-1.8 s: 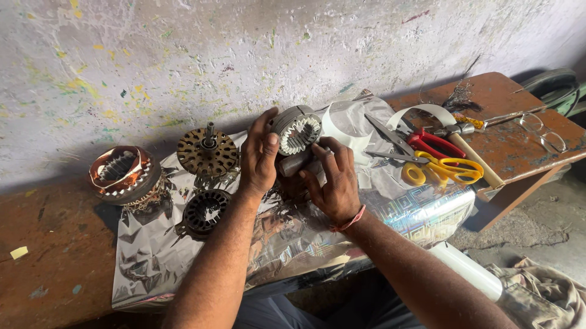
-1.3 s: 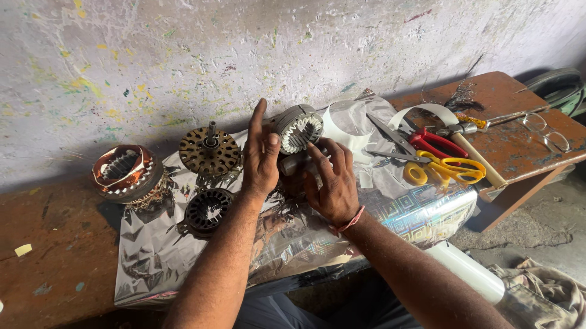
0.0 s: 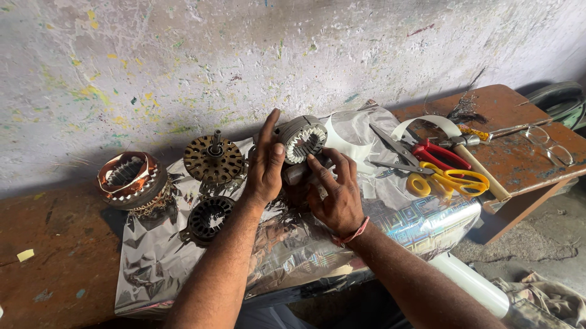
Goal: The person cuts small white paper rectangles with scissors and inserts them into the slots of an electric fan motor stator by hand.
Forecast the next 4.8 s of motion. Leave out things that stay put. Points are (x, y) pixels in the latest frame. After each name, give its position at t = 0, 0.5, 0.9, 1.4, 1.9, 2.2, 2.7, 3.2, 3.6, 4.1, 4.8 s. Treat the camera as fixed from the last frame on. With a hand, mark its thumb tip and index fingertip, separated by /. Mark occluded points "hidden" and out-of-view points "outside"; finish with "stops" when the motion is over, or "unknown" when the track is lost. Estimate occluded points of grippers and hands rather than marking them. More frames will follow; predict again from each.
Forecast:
left hand: (276, 147)/(272, 113) (281, 143)/(277, 112) (279, 147)/(273, 113) (277, 149)/(264, 114) (279, 148)/(268, 115) (277, 149)/(264, 114) (276, 149)/(272, 117) (305, 207)/(308, 200) (366, 209)/(362, 198) (359, 199)/(353, 183) (361, 201)/(355, 193)
right hand: (315, 191)/(309, 155) (313, 190)/(310, 155) (314, 190)/(313, 154) (312, 189)/(309, 153) (312, 191)/(310, 155) (314, 191)/(315, 153) (314, 190)/(310, 154) (365, 193)/(366, 176) (367, 192)/(371, 180) (370, 190)/(369, 185) (372, 195)/(369, 191)

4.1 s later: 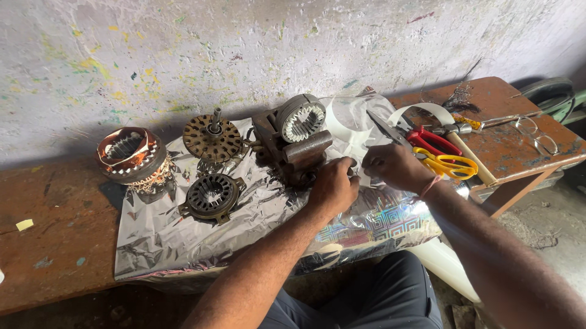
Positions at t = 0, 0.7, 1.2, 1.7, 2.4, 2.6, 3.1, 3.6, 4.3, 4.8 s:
yellow-handled scissors with narrow blades: (432, 160) (432, 160) (432, 160) (432, 160) (432, 160) (439, 157) (433, 189) (441, 189) (436, 191) (437, 198)
small white paper rectangle: (354, 171) (363, 172) (365, 171) (366, 171) hidden hidden hidden (371, 181) (372, 182) (370, 176)
left hand: (356, 177)/(351, 162) (357, 181)/(352, 173) (355, 178)/(356, 175) (354, 178)/(358, 176) (352, 189)/(355, 183) (354, 185)/(358, 177) (375, 181)/(361, 183) (359, 199)/(353, 197) (362, 197)/(354, 192) (367, 183)/(357, 181)
right hand: (367, 169)/(366, 164) (368, 175)/(366, 170) (369, 178)/(368, 173) (369, 178)/(370, 175) (379, 173)/(381, 173) (401, 148)/(399, 144) (387, 177)/(385, 175) (383, 177)/(384, 175) (381, 177)/(386, 179) (388, 171)/(385, 165)

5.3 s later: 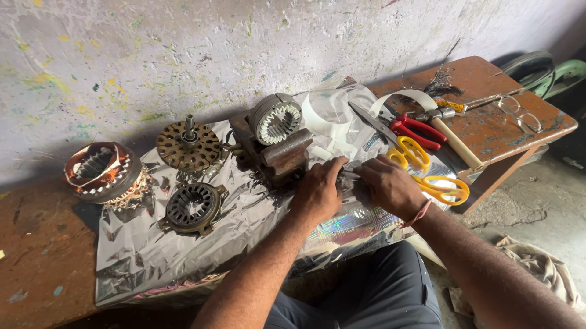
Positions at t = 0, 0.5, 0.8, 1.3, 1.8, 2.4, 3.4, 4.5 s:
yellow-handled scissors with narrow blades: (416, 181) (412, 171) (412, 174) (437, 175) (415, 145) (381, 147) stops
left hand: (338, 189)/(343, 159) (337, 191)/(342, 153) (340, 187)/(344, 155) (338, 174)/(341, 162) (346, 180)/(344, 161) (340, 172)/(339, 161) (347, 174)/(342, 172) (345, 176)/(340, 174)
right hand: (360, 186)/(356, 170) (357, 192)/(352, 175) (357, 193)/(357, 181) (384, 169)/(367, 162) (368, 148)/(365, 138) (353, 165)/(353, 162) (296, 142)/(280, 133) (293, 138)/(276, 129)

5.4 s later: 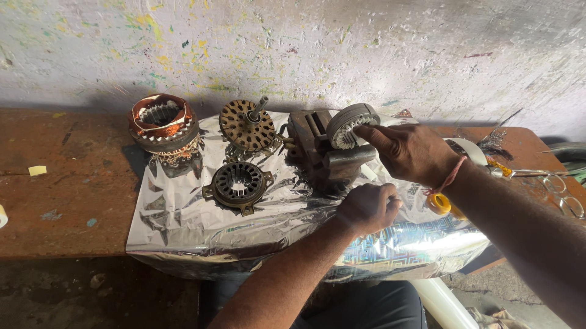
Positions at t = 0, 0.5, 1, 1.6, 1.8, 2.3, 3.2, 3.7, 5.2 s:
large yellow-handled scissors: (454, 170) (454, 170) (454, 170) (444, 174) (448, 173) (484, 172) (445, 224) (446, 226) (434, 173)
small white paper rectangle: hidden hidden (398, 197) (398, 198) (399, 196) (423, 179) (433, 149) (433, 150) (393, 206)
left hand: (399, 204)/(392, 199) (400, 202)/(392, 198) (404, 212)/(403, 182) (403, 201)/(397, 196) (402, 201)/(397, 197) (424, 178)/(424, 177) (431, 154)/(426, 162) (430, 154)/(425, 162) (389, 201)/(392, 198)
right hand: (388, 143)/(359, 127) (362, 146)/(354, 136) (412, 198)/(413, 193) (439, 190)/(448, 177) (447, 188)/(438, 181) (482, 216)/(470, 175) (449, 276)/(437, 226) (448, 275)/(435, 227) (434, 187)/(435, 185)

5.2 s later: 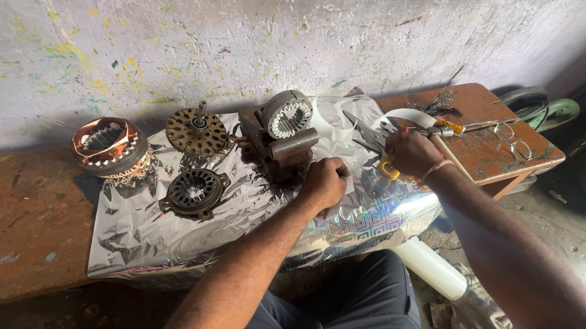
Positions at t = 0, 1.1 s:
small white paper rectangle: (348, 183) (347, 170)
left hand: (343, 179)/(345, 176) (340, 178)/(340, 163)
right hand: (388, 157)/(389, 155) (358, 179)/(357, 174)

